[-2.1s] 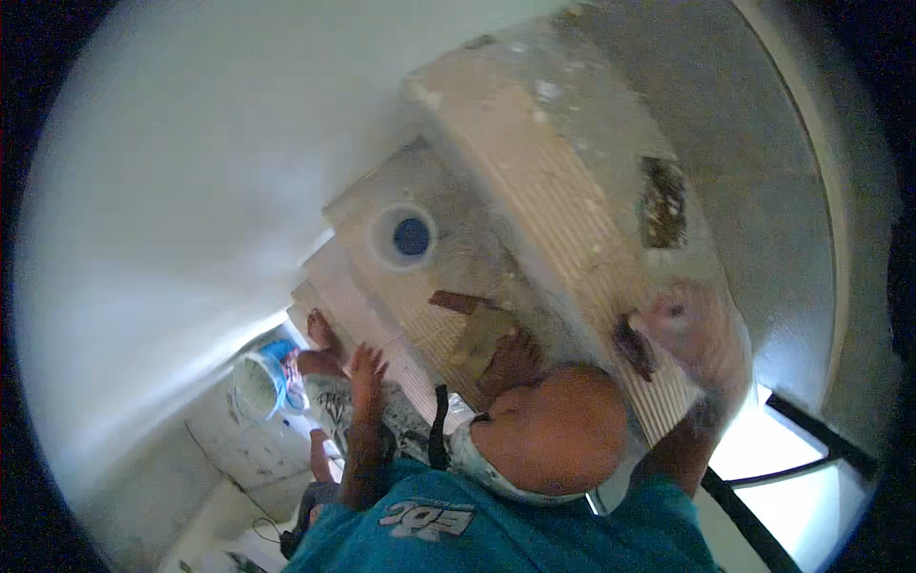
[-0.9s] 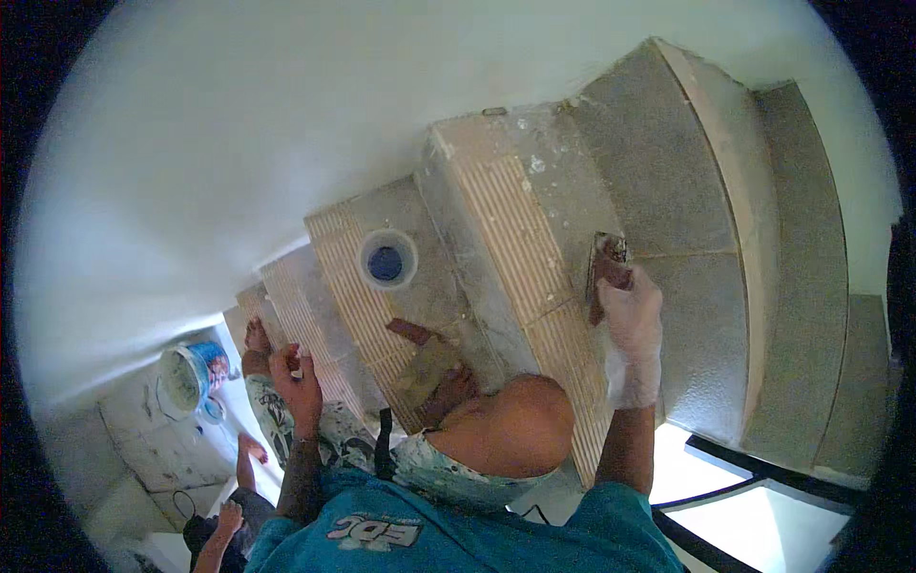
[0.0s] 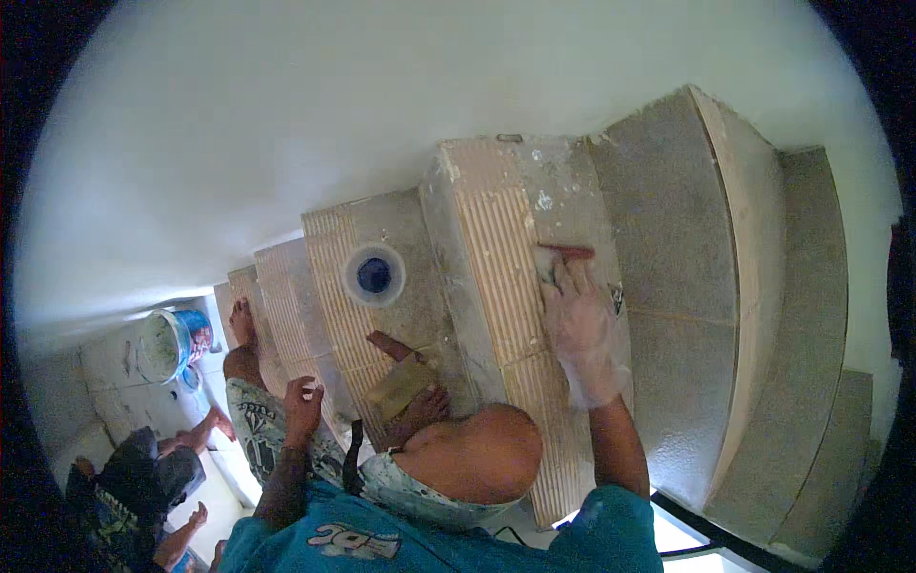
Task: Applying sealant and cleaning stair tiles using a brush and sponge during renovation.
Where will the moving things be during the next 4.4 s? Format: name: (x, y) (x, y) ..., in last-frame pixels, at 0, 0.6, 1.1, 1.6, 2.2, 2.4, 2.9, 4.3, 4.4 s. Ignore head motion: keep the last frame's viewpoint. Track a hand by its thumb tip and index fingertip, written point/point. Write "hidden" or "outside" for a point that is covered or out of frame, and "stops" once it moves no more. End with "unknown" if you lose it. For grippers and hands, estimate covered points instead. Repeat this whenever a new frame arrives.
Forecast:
reddish-brown scrubbing pad: (567, 254) (580, 236) (578, 255) (578, 255) (578, 255) (578, 255) (578, 255) (579, 262) (575, 266)
yellow sponge: (401, 387) (401, 387) (393, 384) (385, 384) (374, 398) (411, 403) (488, 362) (621, 270) (614, 263)
left hand: (318, 389)/(311, 380) (321, 397)/(314, 387) (360, 382)/(352, 368) (377, 407)/(367, 398) (354, 391)/(346, 381) (379, 379)/(382, 372) (446, 363)/(441, 337) (553, 266)/(565, 245) (553, 270)/(567, 252)
right hand: (547, 295)/(561, 264) (582, 247)/(587, 221) (591, 254)/(609, 238) (611, 300)/(623, 280) (460, 410)/(449, 346) (431, 413)/(407, 357) (499, 349)/(478, 324) (615, 289)/(632, 279) (608, 283)/(626, 273)

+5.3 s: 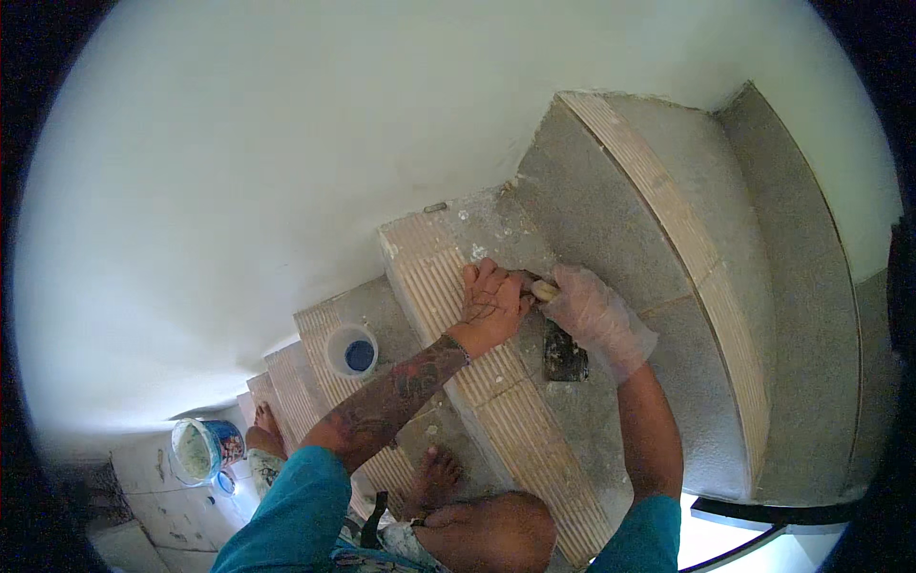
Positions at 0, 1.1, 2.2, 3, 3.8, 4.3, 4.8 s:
reddish-brown scrubbing pad: (527, 281) (521, 296) (545, 288) (530, 271) (514, 279) (522, 274) (495, 231)
yellow sponge: (545, 291) (537, 301) (542, 304) (539, 297) (511, 304) (510, 306) (494, 271)
dark stained rectangular scraper: (565, 352) (565, 352) (565, 352) (565, 352) (565, 352) (565, 352) (540, 318)
left hand: (526, 302)/(521, 287) (553, 377)/(550, 362) (529, 289)/(530, 277) (544, 347)/(520, 289) (439, 412)/(434, 397) (284, 441)/(278, 432) (544, 342)/(563, 328)
right hand: (541, 291)/(556, 285) (544, 309)/(549, 294) (553, 323)/(555, 304) (545, 311)/(536, 284) (522, 312)/(515, 289) (528, 308)/(530, 278) (514, 265)/(510, 249)

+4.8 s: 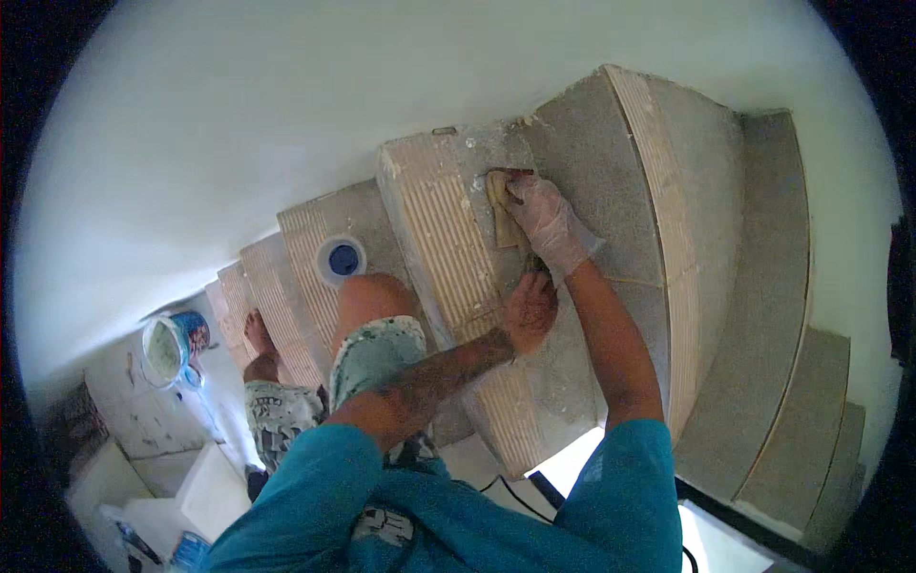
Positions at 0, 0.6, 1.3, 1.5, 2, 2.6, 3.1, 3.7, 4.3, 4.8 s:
reddish-brown scrubbing pad: (515, 173) (519, 177) (521, 247) (528, 176) (547, 245) (522, 250) (526, 176) (544, 223) (560, 267) (571, 280)
yellow sponge: (504, 209) (513, 213) (514, 273) (522, 193) (539, 266) (516, 272) (520, 197) (534, 246) (553, 289) (553, 307)
dark stained rectangular scraper: (538, 269) (532, 310) (508, 344) stops
left hand: (535, 289)/(555, 282) (570, 310)/(574, 295) (262, 315)/(256, 311) (269, 313)/(263, 304) (305, 310)/(301, 303) (271, 316)/(268, 310) (258, 318)/(252, 307) (275, 311)/(273, 309) (274, 310)/(271, 307) (281, 306)/(281, 306)
right hand: (524, 209)/(523, 193) (520, 203)/(520, 188) (523, 257)/(522, 229) (530, 234)/(529, 207) (550, 264)/(545, 239) (541, 266)/(541, 244) (525, 230)/(529, 203) (546, 249)/(547, 225) (564, 294)/(564, 268) (555, 311)/(561, 294)

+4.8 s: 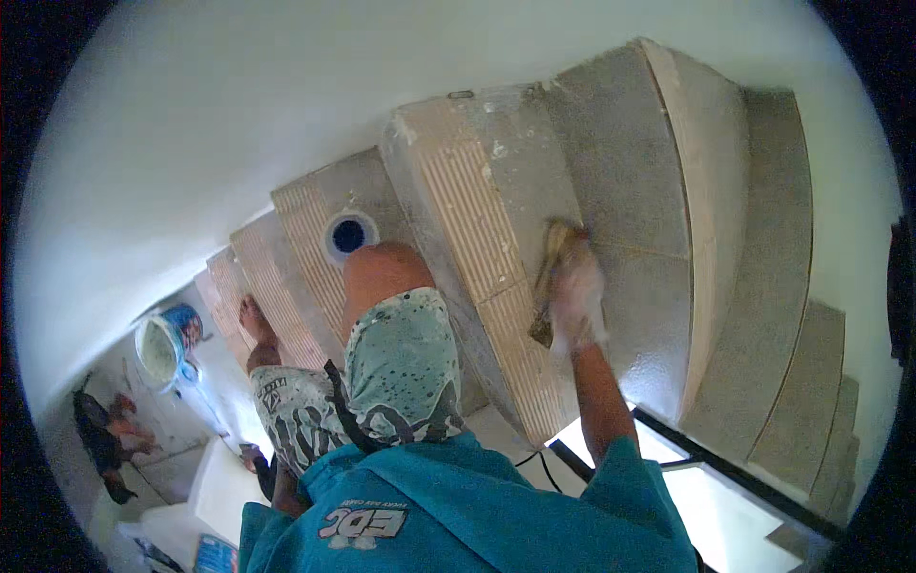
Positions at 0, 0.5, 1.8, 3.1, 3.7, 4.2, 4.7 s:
reddish-brown scrubbing pad: (571, 231) (555, 258) (575, 236) (528, 201) (535, 188) (540, 134) (498, 177)
yellow sponge: (552, 261) (529, 281) (554, 268) (519, 241) (523, 223) (529, 162) (493, 217)
right hand: (556, 264)/(560, 246) (559, 268)/(566, 258) (566, 251)/(571, 248) (528, 217)/(524, 203) (536, 208)/(541, 190) (528, 166)/(525, 153) (508, 181)/(507, 170)

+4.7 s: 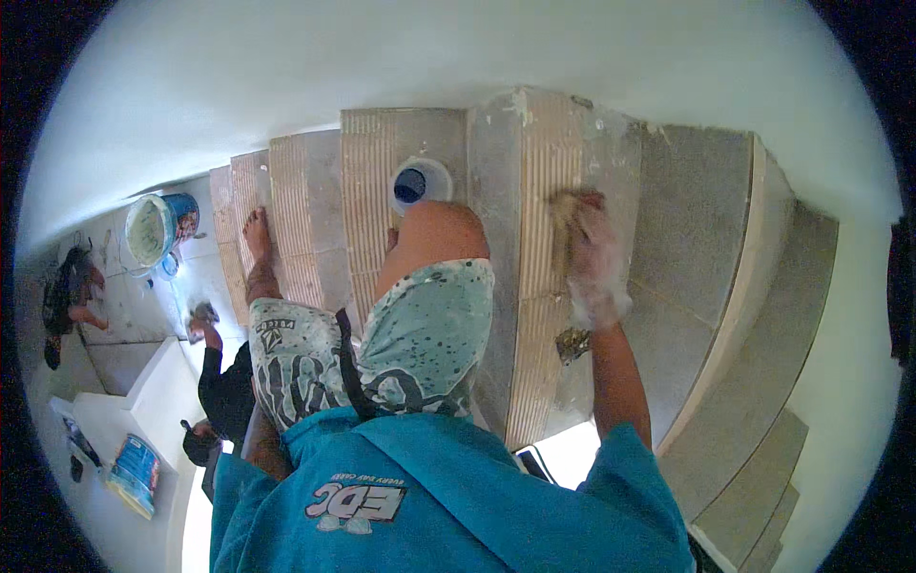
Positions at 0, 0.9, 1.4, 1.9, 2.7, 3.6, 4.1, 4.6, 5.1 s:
reddish-brown scrubbing pad: (582, 199) (616, 162) (620, 170) (605, 233) (632, 217) (621, 270) (584, 279) (583, 334) (594, 372)
yellow sponge: (564, 232) (592, 184) (595, 197) (577, 255) (597, 235) (575, 255) (537, 256) (538, 323) (554, 362)
left hand: (268, 212)/(265, 208) (277, 209)/(271, 201) (256, 210)/(251, 202) (259, 217)/(254, 206) (281, 163)/(276, 150) (242, 246)/(243, 239) (204, 251)/(199, 249) (227, 255)/(209, 271) (205, 230)/(186, 265)
right hand: (591, 207)/(593, 196) (614, 201)/(617, 186) (601, 197)/(604, 185) (605, 237)/(612, 223) (613, 235)/(618, 232) (598, 295)/(607, 293) (561, 313)/(571, 309) (552, 342)/(558, 342) (550, 377)/(554, 374)

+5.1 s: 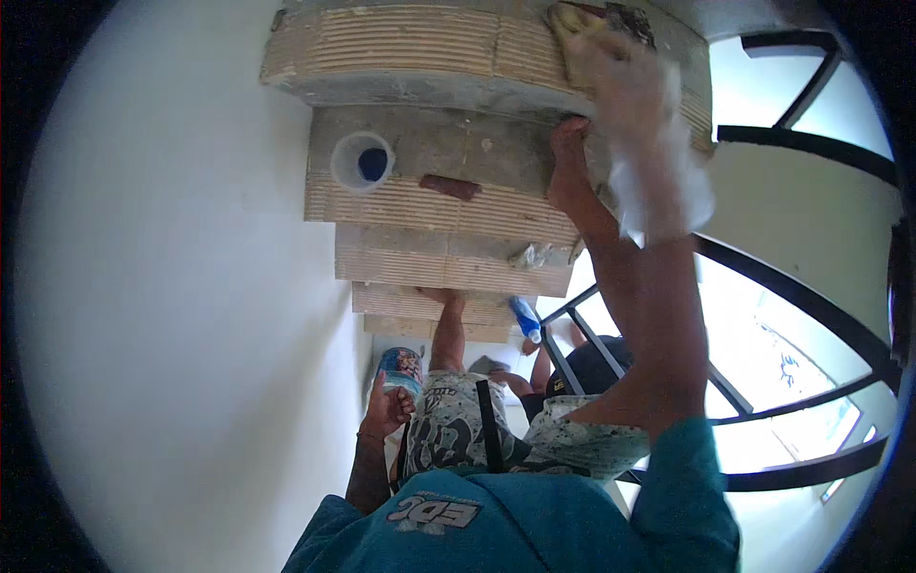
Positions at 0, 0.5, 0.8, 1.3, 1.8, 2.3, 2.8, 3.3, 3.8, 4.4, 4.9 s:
paintbrush with pale handle: (577, 251) (577, 251) (572, 243) (325, 312) (367, 173) (313, 186) (286, 188) (290, 84) outside outside outside
left hand: (379, 372)/(398, 398) (441, 341)/(447, 360) (365, 412)/(367, 421) (385, 283)/(358, 274) (371, 259)/(341, 231) (333, 225)/(320, 236) (318, 202)/(303, 244) (344, 199)/(343, 240) (355, 212)/(349, 253) (332, 214)/(323, 258) (379, 199)/(358, 254)
right hand: (586, 69)/(587, 62) (579, 284)/(586, 277) (577, 249)/(566, 257) (526, 291)/(516, 302) (471, 166)/(483, 150) (356, 162)/(373, 149) (345, 191)/(348, 172) (456, 158)/(460, 144) (495, 5)/outside outside outside

